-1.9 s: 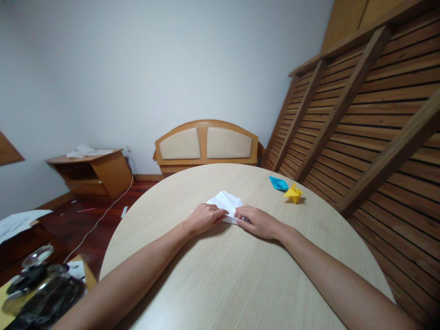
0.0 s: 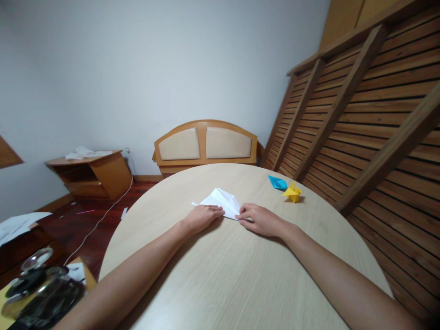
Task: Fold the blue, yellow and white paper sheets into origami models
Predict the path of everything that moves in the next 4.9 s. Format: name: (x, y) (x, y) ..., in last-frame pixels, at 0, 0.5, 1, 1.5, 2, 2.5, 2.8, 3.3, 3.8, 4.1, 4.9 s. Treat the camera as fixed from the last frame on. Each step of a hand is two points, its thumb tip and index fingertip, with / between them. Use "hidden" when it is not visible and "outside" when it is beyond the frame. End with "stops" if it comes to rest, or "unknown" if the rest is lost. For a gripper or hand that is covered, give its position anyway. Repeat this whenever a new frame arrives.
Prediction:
white folded paper: (221, 204) (222, 205) (226, 210) (228, 211) (229, 211) (235, 209) (237, 210) (237, 208) (235, 209) (236, 209) (237, 215)
left hand: (219, 216)/(226, 216) (219, 213)/(215, 202) (225, 222)/(220, 204) (235, 234)/(232, 210) (229, 236)/(234, 214) (222, 227)/(234, 217) (219, 227)/(234, 218) (220, 225)/(234, 218) (222, 225)/(236, 217) (225, 226)/(234, 216) (229, 232)/(239, 219)
right hand: (240, 222)/(235, 220) (238, 232)/(231, 229) (241, 231)/(227, 229) (249, 225)/(234, 222) (253, 217)/(237, 211) (256, 206)/(251, 194) (254, 198)/(252, 192) (256, 210)/(243, 202) (246, 220)/(236, 215) (240, 225)/(233, 226) (237, 217)/(233, 212)

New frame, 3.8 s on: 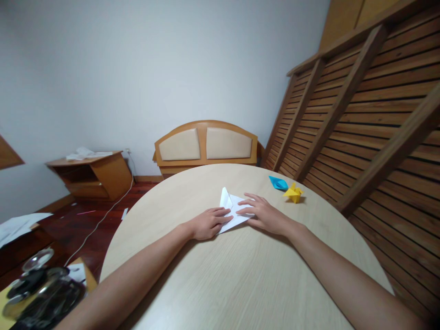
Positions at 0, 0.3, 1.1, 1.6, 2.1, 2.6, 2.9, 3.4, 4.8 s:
white folded paper: (235, 210) (236, 210) (237, 216) (240, 215) (235, 212) (223, 208) (221, 208) (217, 210) (222, 210)
left hand: (223, 226)/(236, 218) (226, 227)/(235, 217) (230, 233)/(240, 219) (231, 240)/(241, 225) (236, 243)/(242, 223) (226, 230)/(233, 221) (225, 226)/(230, 224) (228, 220)/(226, 220) (223, 216)/(224, 213)
right hand: (247, 221)/(236, 216) (241, 226)/(234, 227) (237, 218)/(233, 213) (241, 218)/(236, 205) (246, 209)/(243, 202) (237, 231)/(230, 217) (243, 228)/(230, 221) (238, 227)/(233, 227) (240, 217)/(239, 217)

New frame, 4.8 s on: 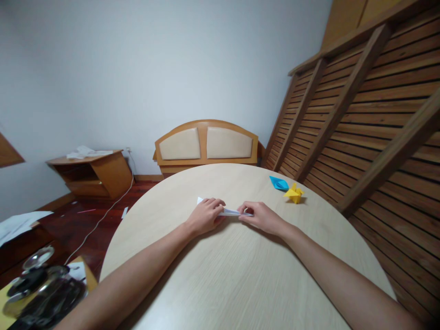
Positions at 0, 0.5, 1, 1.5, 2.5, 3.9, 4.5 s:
white folded paper: (222, 210) (222, 208) (218, 209) (220, 247) (223, 254) (232, 243) (232, 241)
left hand: (223, 217)/(225, 213) (228, 216)/(228, 212) (225, 207)/(225, 209) (236, 211)/(232, 214) (239, 211)/(235, 221) (233, 205)/(231, 211) (233, 202)/(236, 204)
right hand: (240, 218)/(240, 217) (240, 217)/(235, 219) (236, 210)/(234, 201) (233, 203)/(234, 202) (234, 201)/(237, 208) (233, 201)/(236, 197) (230, 203)/(229, 197)

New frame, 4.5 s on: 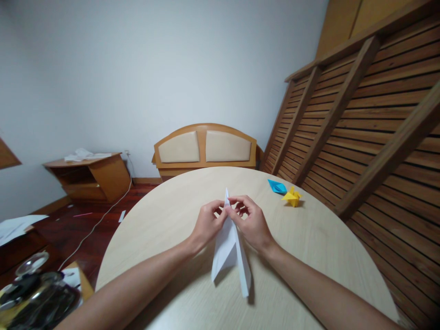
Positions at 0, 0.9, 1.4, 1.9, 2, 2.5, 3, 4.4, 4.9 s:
white folded paper: (230, 246) (227, 250) (232, 242) (237, 227) (237, 228) (232, 224) (223, 225) (223, 229) (224, 230)
left hand: (231, 206)/(234, 208) (241, 216)/(244, 219) (242, 220)/(246, 224) (233, 218)/(232, 223) (235, 219)/(233, 223) (231, 213)/(229, 220) (227, 209)/(225, 218) (220, 227)/(224, 226) (224, 229)/(225, 227)
right hand: (228, 207)/(227, 201) (236, 198)/(233, 203) (242, 193)/(243, 199) (255, 186)/(258, 192) (255, 186)/(259, 193) (245, 192)/(247, 195) (228, 208)/(229, 212) (243, 228)/(239, 227) (242, 228)/(239, 229)

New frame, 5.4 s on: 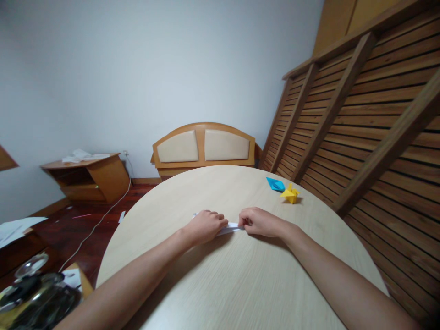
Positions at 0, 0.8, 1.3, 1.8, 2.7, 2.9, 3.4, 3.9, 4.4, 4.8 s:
white folded paper: (224, 228) (222, 225) (222, 222) (220, 222) (224, 208) (225, 208) (227, 213) (215, 211) stops
left hand: (221, 227)/(221, 229) (215, 223)/(221, 223) (224, 231)/(227, 230) (229, 240)/(232, 227) (228, 227)/(227, 214) (228, 227)/(228, 214) (227, 224)/(227, 218) (227, 223)/(220, 215) (222, 220)/(223, 213) (223, 220)/(222, 218)
right hand: (248, 227)/(241, 230) (248, 225)/(239, 225) (250, 227)/(241, 230) (259, 225)/(253, 229) (254, 236)/(253, 238) (252, 227)/(253, 232) (238, 222)/(229, 220) (229, 230)/(222, 212) (232, 226)/(227, 215) (234, 225)/(228, 224)

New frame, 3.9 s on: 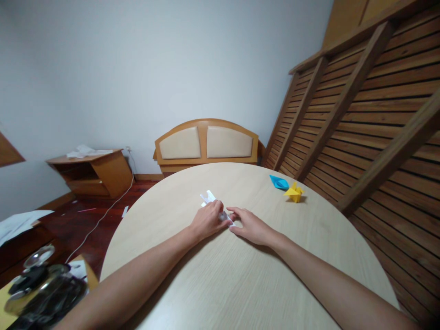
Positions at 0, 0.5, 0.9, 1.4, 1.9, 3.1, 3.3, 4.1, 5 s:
white folded paper: (217, 209) (218, 209) (218, 212) (218, 211) (223, 211) (228, 216) (227, 215) (217, 214) (228, 214)
left hand: (230, 221)/(223, 212) (225, 218)/(225, 211) (226, 218)/(225, 216) (224, 212)/(225, 212) (217, 210)/(219, 211) (227, 221)/(229, 221) (222, 216)/(220, 219) (237, 228)/(242, 213) (244, 237)/(239, 213)
right hand: (231, 228)/(225, 209) (235, 224)/(230, 213) (237, 223)/(231, 221) (239, 213)/(234, 215) (243, 213)/(235, 213) (236, 220)/(234, 221) (237, 216)/(236, 219) (240, 214)/(243, 221) (259, 219)/(262, 221)

